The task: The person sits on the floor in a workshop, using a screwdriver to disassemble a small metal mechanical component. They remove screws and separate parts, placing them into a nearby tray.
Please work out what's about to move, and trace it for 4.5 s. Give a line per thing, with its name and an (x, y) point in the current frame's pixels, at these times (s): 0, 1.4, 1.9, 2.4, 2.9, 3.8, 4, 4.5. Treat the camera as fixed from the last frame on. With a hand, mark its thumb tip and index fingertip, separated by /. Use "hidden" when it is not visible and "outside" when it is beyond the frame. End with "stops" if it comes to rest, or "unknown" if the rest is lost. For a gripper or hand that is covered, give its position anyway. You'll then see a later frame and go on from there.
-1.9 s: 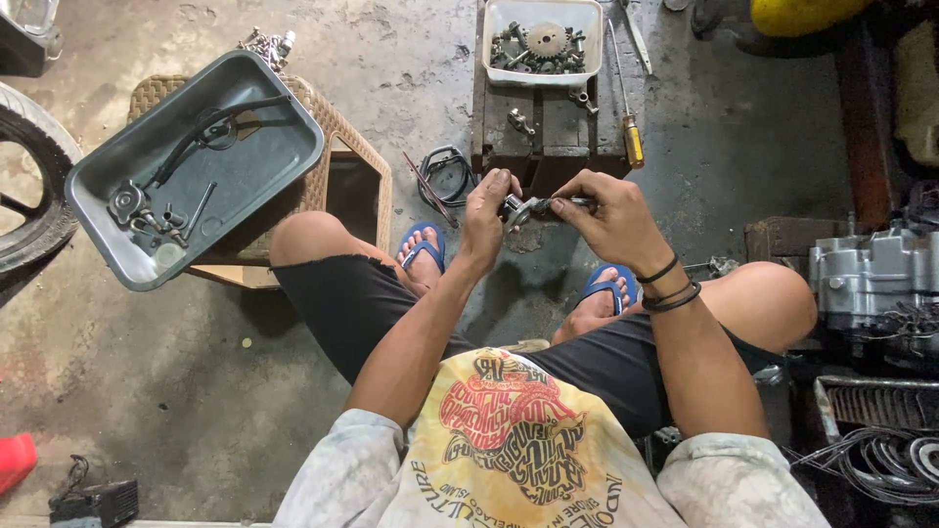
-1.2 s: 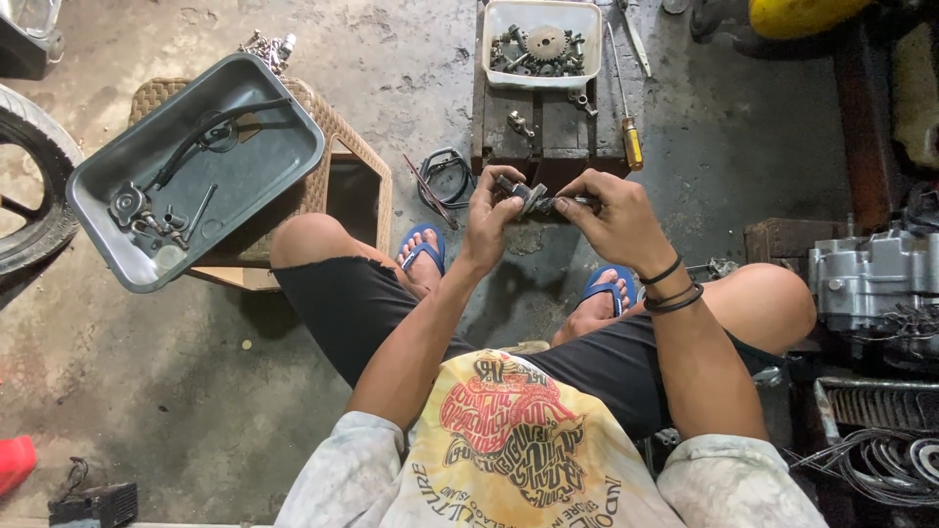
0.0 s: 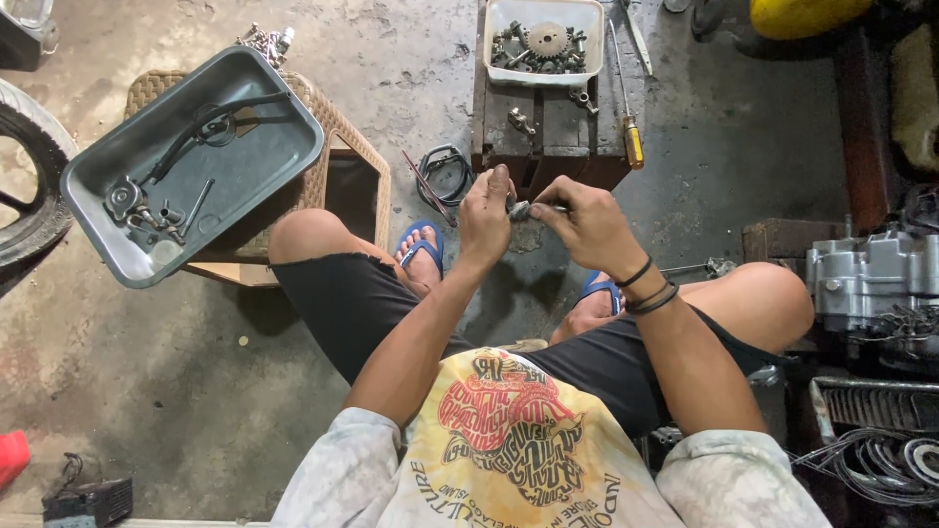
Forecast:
small thin-handled brush: (552, 210) (569, 189) (556, 195) (551, 202) (559, 197) (554, 199) (571, 184) (552, 208)
right hand: (534, 207)/(538, 205) (565, 190)/(571, 185) (546, 195)/(550, 193) (539, 200)/(545, 199) (550, 193)/(553, 195) (545, 196)/(552, 192) (563, 187)/(570, 181) (538, 208)/(544, 204)

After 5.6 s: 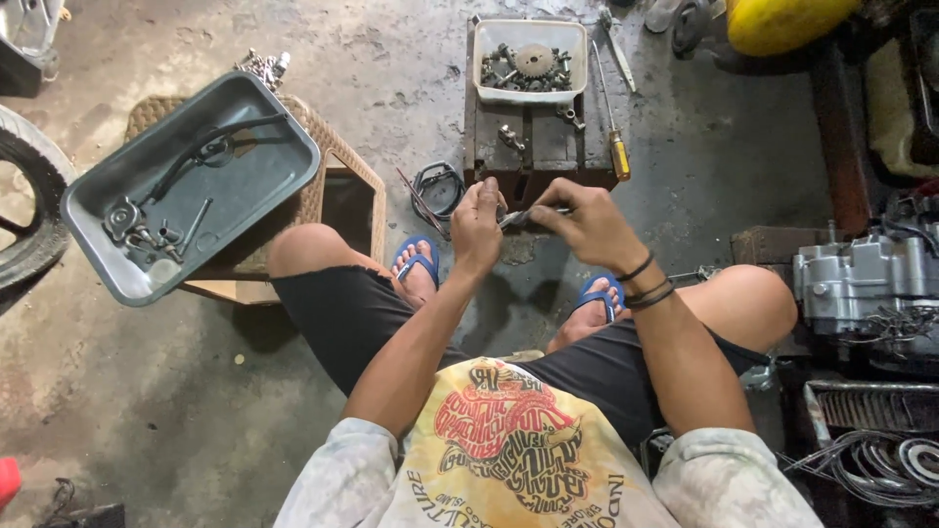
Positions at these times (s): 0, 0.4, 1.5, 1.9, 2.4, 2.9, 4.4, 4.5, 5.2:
small thin-handled brush: (546, 213) (545, 205) (537, 209) (551, 196) (551, 196) (549, 200) (558, 189) (542, 208) (551, 199)
right hand: (531, 210)/(534, 212) (534, 209)/(538, 204) (523, 211)/(530, 207) (541, 197)/(546, 192) (542, 195)/(550, 191) (537, 200)/(545, 198) (543, 194)/(549, 192) (532, 204)/(537, 203) (545, 199)/(547, 197)

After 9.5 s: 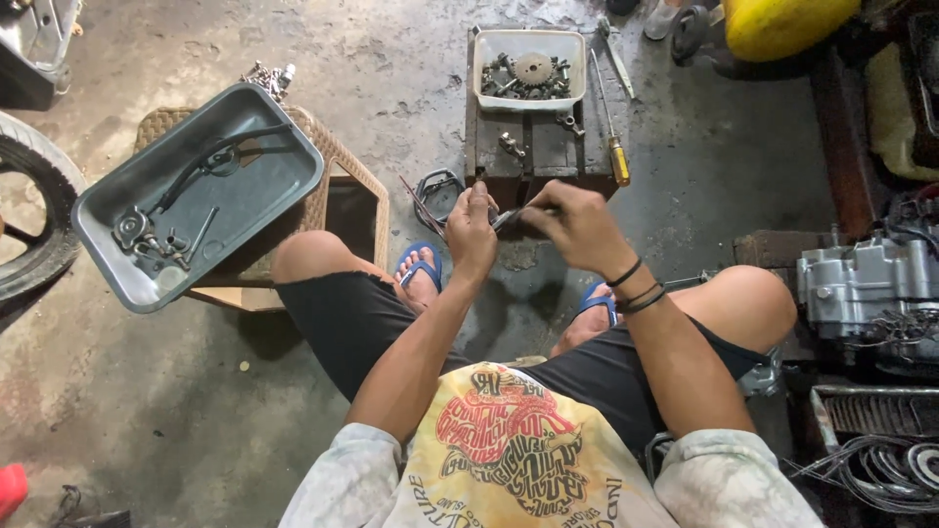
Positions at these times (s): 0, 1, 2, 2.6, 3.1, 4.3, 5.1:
small thin-handled brush: (537, 213) (550, 194) (547, 188) (543, 193) (535, 205) (529, 210) (559, 197)
left hand: (480, 187)/(495, 215) (478, 190)/(498, 214) (491, 187)/(492, 193) (490, 187)/(490, 198) (483, 188)/(491, 205) (487, 190)/(489, 200) (504, 190)/(507, 205)
right hand: (525, 211)/(530, 210) (538, 197)/(544, 192) (550, 193)/(548, 183) (542, 195)/(542, 185) (531, 208)/(535, 199) (516, 210)/(520, 208) (567, 190)/(563, 185)

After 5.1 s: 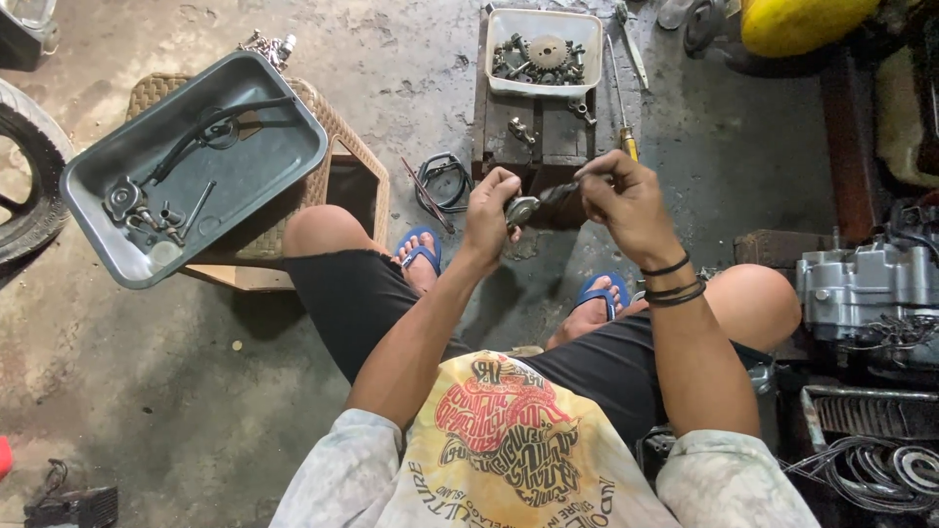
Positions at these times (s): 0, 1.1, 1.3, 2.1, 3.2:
small metal camshaft with bearings: (518, 211) (530, 233) (522, 221) (522, 220) (530, 223)
small thin-handled brush: (574, 186) (558, 215) (602, 179) (598, 176) (584, 184)
left hand: (517, 176)/(519, 192) (539, 195)/(532, 222) (523, 183)/(525, 208) (521, 178)/(527, 205) (523, 180)/(532, 210)
right hand: (582, 179)/(578, 174) (553, 209)/(554, 209) (611, 164)/(611, 169) (607, 160)/(605, 165) (592, 172)/(588, 173)

